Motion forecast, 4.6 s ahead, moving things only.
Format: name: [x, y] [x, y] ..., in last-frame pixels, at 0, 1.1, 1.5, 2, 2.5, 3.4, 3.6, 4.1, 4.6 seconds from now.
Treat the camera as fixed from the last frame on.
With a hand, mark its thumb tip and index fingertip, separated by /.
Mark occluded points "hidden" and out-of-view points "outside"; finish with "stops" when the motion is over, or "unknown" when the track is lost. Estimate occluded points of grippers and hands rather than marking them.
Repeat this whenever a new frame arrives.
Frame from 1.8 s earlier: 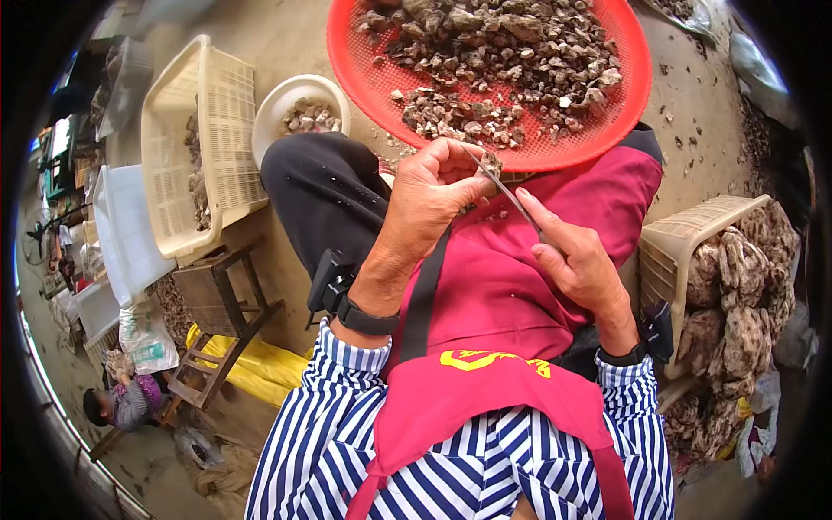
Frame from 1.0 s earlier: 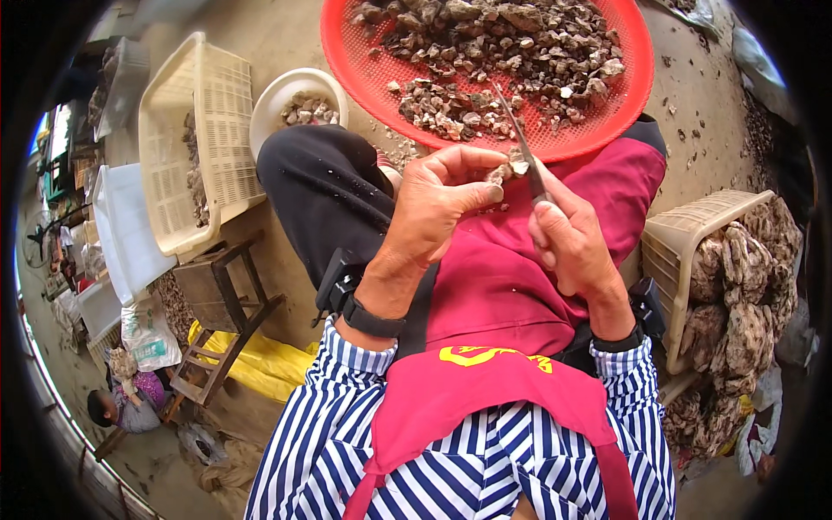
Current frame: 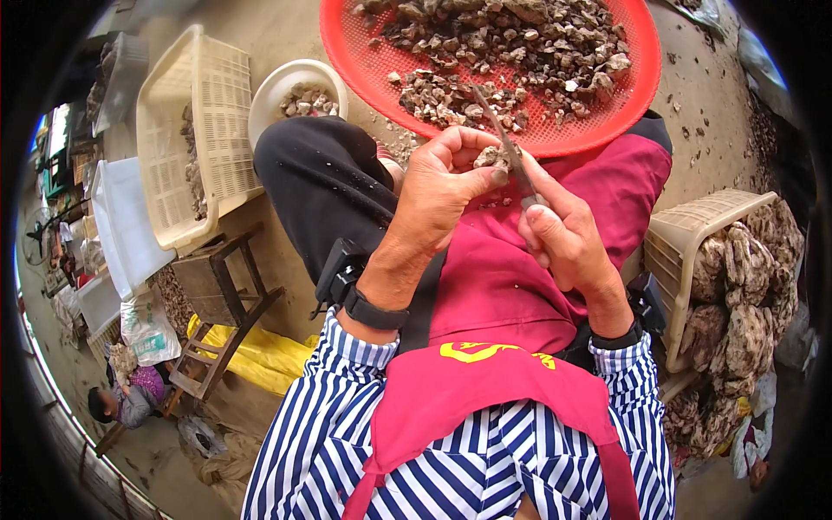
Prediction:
curved knife with pale handle: [526, 191] [546, 170] [520, 199] [548, 172] [545, 176] [522, 205] [510, 213] [500, 224] [501, 215]
small brown and white root piece: [491, 160] [494, 161] [468, 164] [488, 159] [483, 160] [468, 149] [456, 162] [436, 172] [453, 170]
left hand: [503, 170]/[498, 145] [494, 162]/[495, 141] [496, 164]/[490, 135] [483, 168]/[492, 140] [485, 165]/[502, 136] [454, 147]/[473, 135] [443, 157]/[458, 149] [433, 172]/[436, 161] [455, 180]/[459, 171]
right hand: [531, 216]/[516, 155] [546, 186]/[549, 139] [519, 221]/[512, 151] [552, 190]/[540, 144] [544, 196]/[537, 145] [521, 225]/[510, 164] [512, 232]/[496, 173] [503, 245]/[482, 186] [503, 231]/[485, 171]

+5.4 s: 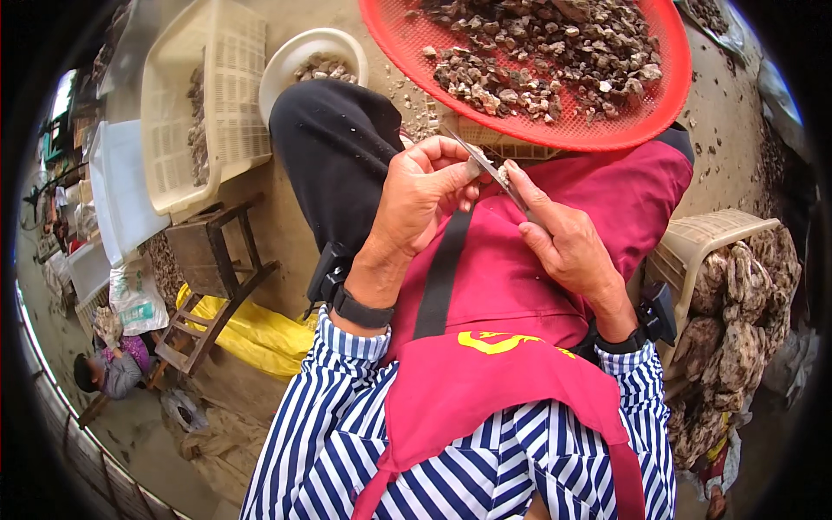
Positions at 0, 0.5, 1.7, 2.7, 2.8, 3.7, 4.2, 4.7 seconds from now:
curved knife with pale handle: [526, 212] [559, 174] [667, 174] [669, 170] [669, 170] [598, 141] [611, 133] [613, 138]
small brown and white root piece: [476, 160] [498, 151] hidden hidden hidden hidden hidden hidden
small dark root bark piece: hidden hidden hidden [511, 97] [509, 101] [561, 177] [568, 179] [569, 171]
left hand: [473, 162]/[473, 153] [493, 148]/[500, 133] [489, 73]/[484, 60] [504, 99]/[505, 78] [506, 102]/[505, 79] [550, 179]/[557, 159] [557, 171]/[556, 159] [557, 171]/[557, 158]
right hand: [525, 229]/[516, 164] [553, 185]/[556, 127] [669, 179]/[670, 146] [667, 174]/[668, 142] [667, 173]/[668, 142] [581, 166]/[609, 104] [584, 157]/[617, 102] [587, 159]/[617, 110]

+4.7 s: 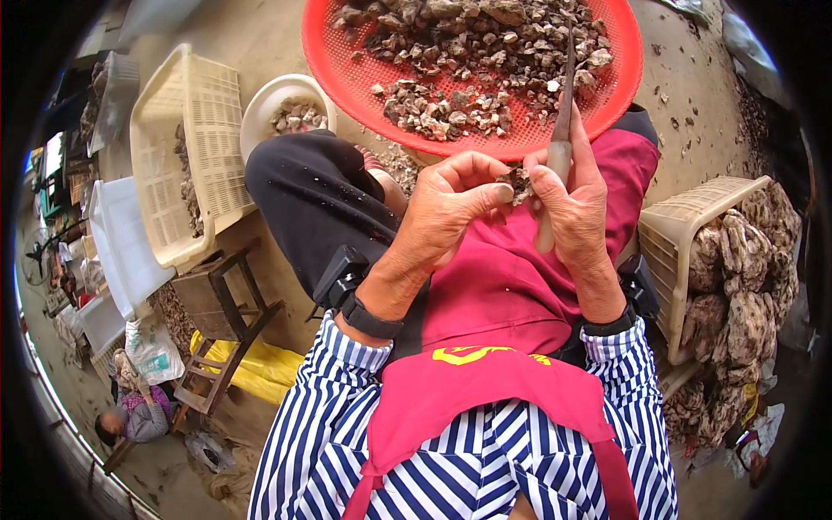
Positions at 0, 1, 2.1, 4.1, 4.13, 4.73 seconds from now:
curved knife with pale handle: [560, 139] [541, 144] [516, 176] [525, 162] [526, 161] [546, 122]
small dark root bark piece: [519, 183] [505, 173] [507, 228] [532, 209] [534, 207] hidden
left hand: [504, 187]/[504, 173] [507, 182]/[505, 179] [497, 231]/[492, 229] [501, 211]/[493, 203] [497, 205]/[488, 198] [420, 111]/[429, 107]
right hand: [534, 168]/[562, 108] [519, 180]/[549, 110] [515, 216]/[502, 144] [529, 191]/[509, 142] [531, 191]/[508, 142] [531, 143]/[544, 101]

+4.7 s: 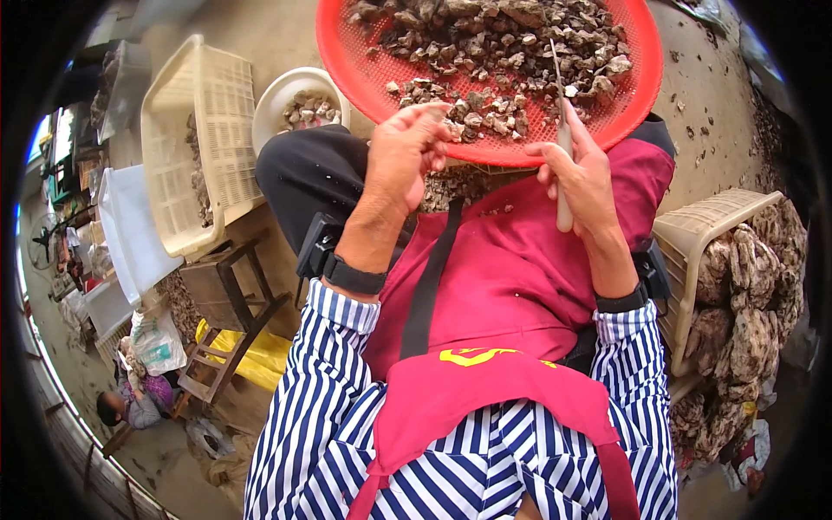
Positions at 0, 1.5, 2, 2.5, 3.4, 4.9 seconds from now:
curved knife with pale handle: [564, 127] [656, 177] [640, 169] [660, 174] [666, 178] [641, 183]
left hand: [436, 110]/[445, 106] [424, 61]/[423, 63] [360, 54]/[370, 52] [498, 81]/[512, 67] [549, 107]/[549, 93] [378, 73]/[372, 56]
right hand: [547, 148]/[563, 105] [646, 189]/[660, 157] [629, 186]/[643, 147] [658, 191]/[659, 151] [669, 199]/[663, 157] [631, 198]/[648, 157]

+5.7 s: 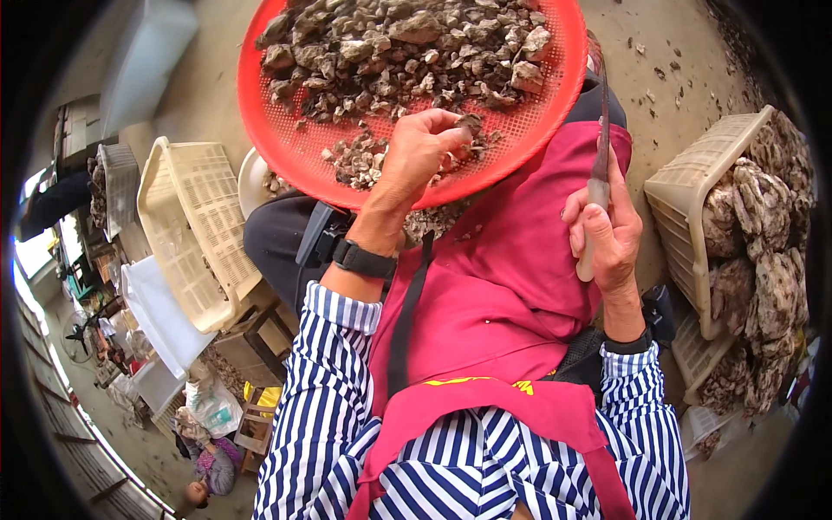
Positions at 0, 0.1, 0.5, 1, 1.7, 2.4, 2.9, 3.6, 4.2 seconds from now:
curved knife with pale handle: [599, 177] [596, 176] [580, 174] [509, 169] [497, 173] [497, 142] [480, 153] [504, 127] [475, 151]
small gray-brown root piece: [469, 126] [466, 125] [460, 158] [479, 209] [473, 214] [453, 200] [462, 212] hidden hidden
small brown root chip: hidden hidden hidden hidden hidden hidden hidden [404, 140] [442, 192]
left hand: [468, 130]/[467, 132] [464, 128]/[467, 137] [462, 168]/[460, 155] [475, 229]/[472, 211] [463, 214]/[466, 202] [428, 200]/[442, 190] [459, 213]/[459, 197] [405, 141]/[397, 127] [439, 196]/[433, 182]
right hand: [590, 205]/[601, 144] [588, 204]/[598, 142] [569, 198]/[578, 141] [488, 215]/[507, 136] [480, 224]/[494, 142] [479, 195]/[494, 107] [468, 200]/[474, 126] [491, 164]/[502, 100] [462, 192]/[475, 128]

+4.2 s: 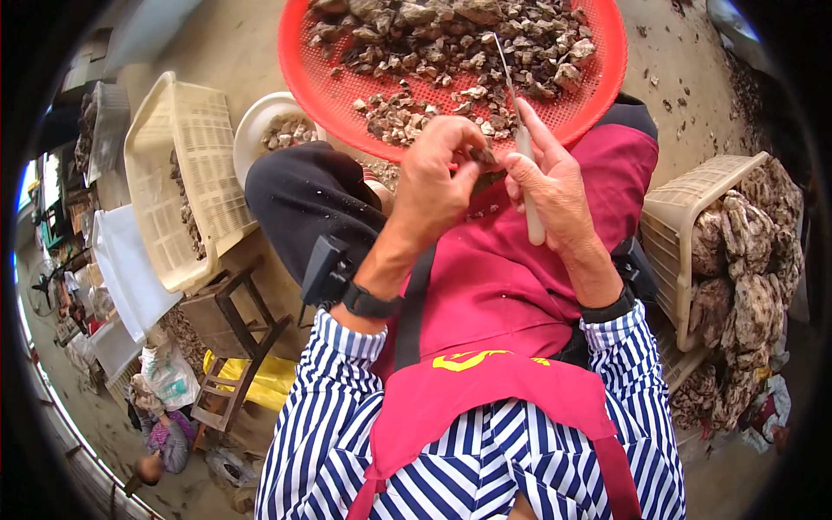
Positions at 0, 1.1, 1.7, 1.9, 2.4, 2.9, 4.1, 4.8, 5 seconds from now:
curved knife with pale handle: [521, 127] [537, 114] [512, 127] [521, 125] [546, 108] [531, 117] [659, 137] stops
small brown root chip: [484, 157] [482, 178] [488, 184] [495, 182] hidden hidden hidden hidden hidden
small brown and white root chip: hidden hidden hidden hidden [463, 149] [502, 169] hidden hidden hidden
left hand: [478, 162]/[479, 145] [472, 180]/[479, 164] [489, 190]/[483, 174] [490, 190]/[488, 175] [463, 149]/[456, 134] [499, 165]/[499, 155] [433, 74]/[436, 59] [435, 81]/[435, 86] [441, 79]/[443, 76]
right hand: [506, 160]/[520, 109] [518, 147]/[540, 79] [500, 169]/[508, 104] [507, 163]/[516, 103] [527, 141]/[545, 84] [512, 159]/[528, 87] [641, 151]/[665, 119] stops

